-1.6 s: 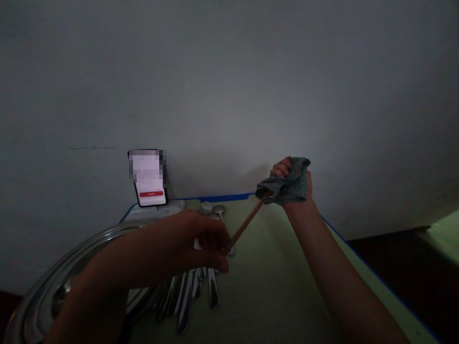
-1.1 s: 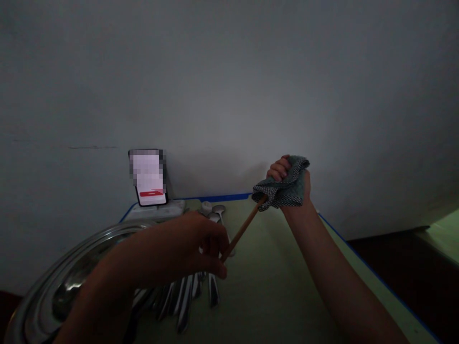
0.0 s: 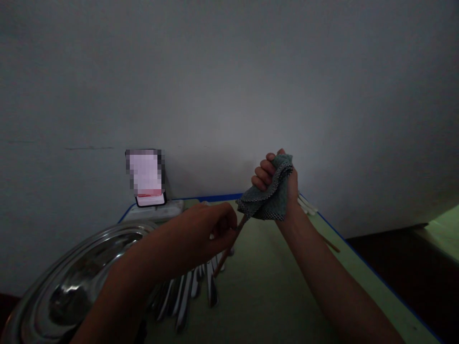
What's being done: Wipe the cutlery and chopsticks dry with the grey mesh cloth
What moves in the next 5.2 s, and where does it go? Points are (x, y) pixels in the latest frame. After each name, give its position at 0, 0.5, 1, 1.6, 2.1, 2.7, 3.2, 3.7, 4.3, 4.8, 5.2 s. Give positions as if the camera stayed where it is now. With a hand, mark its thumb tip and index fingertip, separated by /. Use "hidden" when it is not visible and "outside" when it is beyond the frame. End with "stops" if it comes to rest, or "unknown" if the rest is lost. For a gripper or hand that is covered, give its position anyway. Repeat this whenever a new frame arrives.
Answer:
grey mesh cloth: (270, 193) (269, 193) (270, 193) (257, 206) (262, 205) (263, 204) (263, 201) (255, 216) (249, 227) (251, 212) (254, 222)
brown wooden chopstick: (244, 220) (245, 220) (244, 222) (255, 219) (252, 213) (252, 212) (253, 210) (267, 196) (243, 216) (244, 212) (251, 215)
left hand: (233, 234)/(232, 235) (236, 236)/(229, 239) (230, 229)/(230, 231) (233, 205)/(224, 212) (235, 242)/(233, 243) unknown
right hand: (282, 146)/(275, 162) (281, 145)/(275, 162) (279, 148)/(274, 163) (244, 166)/(241, 181) (260, 153)/(255, 175) (264, 155)/(260, 173) (264, 154)/(259, 170) unknown

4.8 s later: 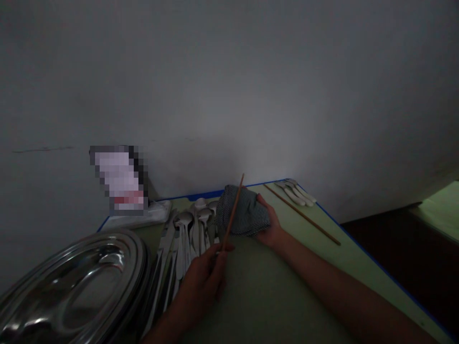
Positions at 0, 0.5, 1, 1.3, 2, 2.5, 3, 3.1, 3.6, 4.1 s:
grey mesh cloth: (242, 211) (246, 222) (241, 225) (242, 226) (232, 222) (232, 224) (230, 226) (231, 227) (227, 234) (227, 234)
left hand: (228, 251)/(232, 251) (229, 251)/(235, 259) (226, 247)/(233, 256) (226, 251)/(233, 260) (229, 253)/(234, 261) (231, 255)/(235, 265) (231, 257)/(231, 276) (231, 257)/(231, 275) (236, 266)/(233, 286) (235, 263)/(232, 282)
right hand: (255, 195)/(242, 191) (256, 197)/(238, 195) (252, 202)/(236, 204) (246, 206)/(235, 211) (237, 206)/(231, 208) (228, 223)/(230, 207) (221, 230)/(227, 209) (221, 230)/(226, 210) (218, 237)/(218, 223) (218, 235)/(216, 228)

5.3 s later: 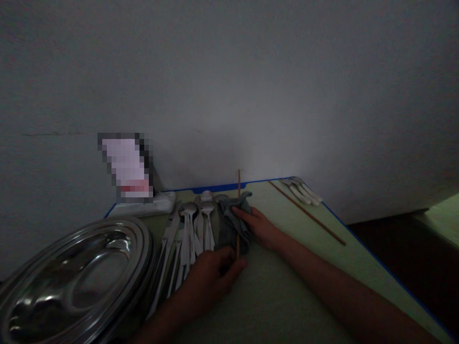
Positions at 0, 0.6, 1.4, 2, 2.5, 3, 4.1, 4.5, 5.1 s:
grey mesh cloth: (233, 221) (237, 220) (242, 214) (248, 214) (256, 202) (245, 216) (247, 222) (253, 226) (254, 227)
brown wooden chopstick: (239, 218) (241, 216) (245, 224) (245, 219) (252, 228) (237, 250) (237, 251) (240, 253) (241, 254)
left hand: (243, 260)/(235, 275) (242, 254)/(240, 264) (242, 267)/(244, 254) (241, 260)/(241, 244) (236, 272)/(242, 263) (240, 260)/(242, 242) (237, 257)/(240, 248) (239, 264)/(236, 225) (241, 267)/(244, 233)
right hand: (232, 209)/(227, 213) (236, 205)/(232, 210) (242, 201)/(240, 203) (254, 192)/(239, 199) (259, 190)/(255, 193) (247, 200)/(244, 201) (248, 199)/(247, 202) (255, 191)/(249, 199) (255, 192)/(249, 200)

